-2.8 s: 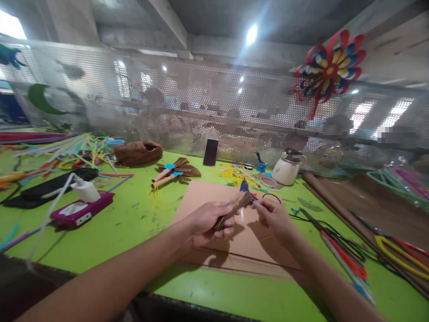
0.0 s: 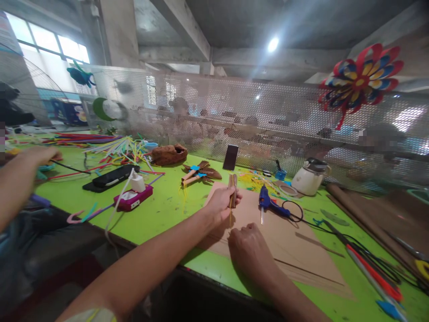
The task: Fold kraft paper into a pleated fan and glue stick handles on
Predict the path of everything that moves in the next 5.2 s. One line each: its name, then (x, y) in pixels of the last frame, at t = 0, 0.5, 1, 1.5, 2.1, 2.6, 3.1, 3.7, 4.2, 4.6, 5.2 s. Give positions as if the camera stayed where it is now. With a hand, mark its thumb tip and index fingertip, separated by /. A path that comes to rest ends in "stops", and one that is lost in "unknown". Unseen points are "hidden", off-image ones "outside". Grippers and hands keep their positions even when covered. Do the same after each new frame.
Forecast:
folded brown kraft paper fan: (233, 197) (243, 199) (253, 205) (253, 205) (235, 190) (238, 196) (242, 200) (243, 200) (248, 202) stops
blue hot glue gun: (268, 201) (268, 201) (268, 201) (268, 201) (265, 197) (278, 194) (284, 198) (298, 196) (287, 198) stops
yellow string: (231, 215) (243, 206) (251, 211) (252, 209) (237, 205) hidden hidden hidden (270, 222) (270, 221) (235, 225)
left hand: (236, 188)/(238, 191) (248, 197)/(250, 201) (258, 203)/(259, 214) (260, 205)/(258, 210) (238, 193)/(240, 195) (241, 196)/(242, 197) (246, 201)/(248, 204) (246, 202)/(250, 204) (253, 204)/(254, 209) (256, 204)/(256, 210) (253, 201)/(255, 206)
right hand: (237, 239)/(235, 246) (258, 222)/(260, 233) (258, 210)/(255, 218) (268, 205)/(264, 213) (275, 205)/(271, 204) (277, 201)/(275, 198) (287, 205)/(279, 209) (299, 204)/(288, 206) (289, 203)/(286, 216) stops

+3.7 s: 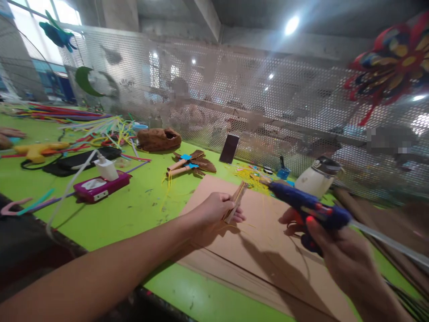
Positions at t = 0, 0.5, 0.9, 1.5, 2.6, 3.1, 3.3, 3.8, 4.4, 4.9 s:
folded brown kraft paper fan: (235, 202) (241, 207) (241, 209) (241, 205) stops
blue hot glue gun: (312, 211) (293, 208) (295, 206) (293, 209) (299, 205) (293, 208) (293, 208) (297, 207) (299, 207) (292, 211)
yellow string: hidden (266, 237) (267, 237) (220, 237) (266, 233) (226, 241) stops
left hand: (239, 205)/(243, 209) (247, 210)/(247, 216) (250, 211)/(250, 218) (247, 206)/(249, 214) (250, 207)/(251, 214) (252, 205)/(251, 213) (251, 204)/(251, 212) (248, 205)/(251, 212) stops
right hand: (310, 221)/(293, 219) (294, 215)/(287, 230) (299, 214)/(292, 231) (296, 214)/(290, 232) (304, 209)/(287, 213) (299, 213)/(285, 222) (298, 213)/(285, 225) (300, 212)/(286, 218) (302, 212)/(291, 221) (296, 216)/(285, 230)

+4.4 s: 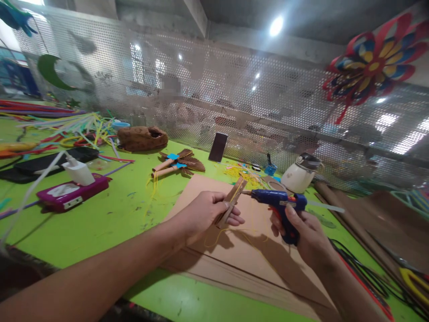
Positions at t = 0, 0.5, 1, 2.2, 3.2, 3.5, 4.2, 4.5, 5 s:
blue hot glue gun: (283, 204) (277, 208) (280, 205) (274, 213) (287, 205) (288, 202) (281, 207) (282, 209) (301, 195)
yellow string: (213, 243) (213, 242) (213, 242) (223, 257) (232, 255) (232, 254) (232, 254) (229, 252) (230, 249)
left hand: (236, 205)/(239, 212) (235, 205)/(239, 212) (234, 207)/(238, 213) (237, 211)/(239, 214) (238, 211)/(240, 216) (238, 213)/(243, 220) (236, 211)/(240, 216) stops
right hand: (287, 208)/(277, 217) (282, 211)/(272, 226) (284, 208)/(273, 218) (279, 216)/(268, 226) (290, 208)/(279, 219) (293, 204)/(280, 210) (285, 209)/(273, 218) (287, 211)/(274, 222) (303, 198)/(292, 202)

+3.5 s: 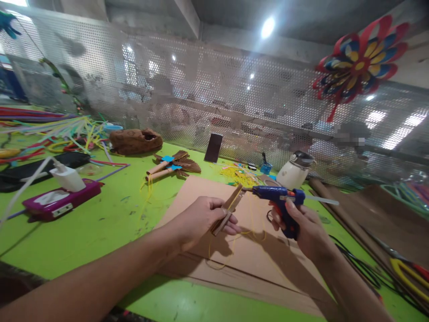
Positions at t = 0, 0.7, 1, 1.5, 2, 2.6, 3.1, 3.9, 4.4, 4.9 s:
folded brown kraft paper fan: (227, 209) (226, 209) (226, 206) (227, 207) (221, 201) (234, 206) (240, 225) (234, 231) (237, 222) (234, 222)
blue hot glue gun: (282, 200) (275, 205) (276, 207) (295, 193) (279, 195) (259, 199) stops
yellow string: (228, 255) (228, 255) (225, 253) (226, 251) (213, 250) (211, 251) (232, 248) (230, 253) (229, 243) (231, 242)
left hand: (233, 214)/(238, 220) (231, 212)/(235, 217) (230, 211)/(234, 215) (230, 211)/(235, 215) (226, 204)/(230, 208) (233, 217)/(237, 226) (240, 233)/(241, 244) (243, 220)/(246, 237) (244, 221)/(236, 238) (242, 223)/(235, 233)
right hand: (287, 202)/(275, 208) (280, 207)/(268, 217) (281, 209)/(269, 220) (297, 196)/(286, 200) unknown

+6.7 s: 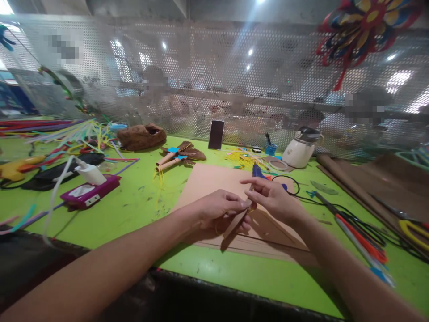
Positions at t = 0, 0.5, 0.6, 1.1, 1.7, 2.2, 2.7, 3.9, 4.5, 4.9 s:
folded brown kraft paper fan: (237, 221) (235, 195) (229, 183) (217, 162) (219, 167) (218, 177) (228, 189) (232, 194) (224, 188) (224, 186)
blue hot glue gun: (258, 173) (258, 173) (258, 173) (258, 173) (258, 173) (258, 173) (258, 173) (258, 173) (255, 178) (282, 166)
yellow string: (220, 229) (231, 216) (225, 209) (218, 195) (214, 211) (208, 212) (218, 233) (221, 236) (217, 223) (214, 226)
left hand: (250, 204)/(250, 213) (240, 184)/(243, 191) (232, 173)/(236, 180) (213, 154)/(219, 158) (217, 160)/(223, 164) (219, 171)/(224, 172) (232, 182)/(235, 186) (234, 186)/(238, 191) (227, 179)/(230, 184) (225, 178)/(230, 183)
right hand: (247, 192)/(241, 184) (252, 175)/(248, 176) (254, 175)/(250, 176) (220, 204)/(208, 203) (211, 231)/(214, 247) (226, 271)/(235, 268) (242, 194)/(240, 199) (259, 177)/(261, 181) (270, 189)/(263, 176) (283, 175)/(274, 178)

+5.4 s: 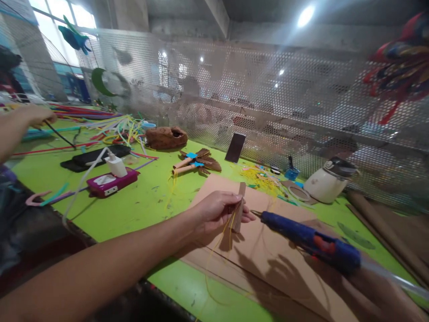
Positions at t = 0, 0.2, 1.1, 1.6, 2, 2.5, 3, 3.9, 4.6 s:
folded brown kraft paper fan: (239, 207) (238, 206) (250, 206) (236, 211) (228, 184) (243, 207) (244, 207) (237, 186) (216, 169)
blue hot glue gun: (315, 245) (323, 232) (292, 225) (370, 211) (339, 212) (306, 236) (298, 235) (279, 233) (261, 257)
yellow string: (221, 250) (215, 249) (244, 245) (254, 239) (234, 242) (231, 264) (229, 267) (233, 245) (222, 224)
left hand: (240, 199)/(246, 206) (241, 198)/(245, 204) (254, 195)/(257, 202) (247, 193)/(245, 199) (232, 178)/(233, 181) (248, 200)/(250, 204) (250, 198)/(250, 204) (236, 176)/(242, 181) (215, 162)/(217, 162)
right hand: (311, 255)/(295, 235) (316, 247)/(302, 235) (286, 222)/(270, 217) (343, 203)/(333, 204) (318, 211)/(306, 214) (298, 246)/(290, 245) (292, 246)/(288, 246) (257, 229)/(255, 224) (240, 244)/(243, 238)

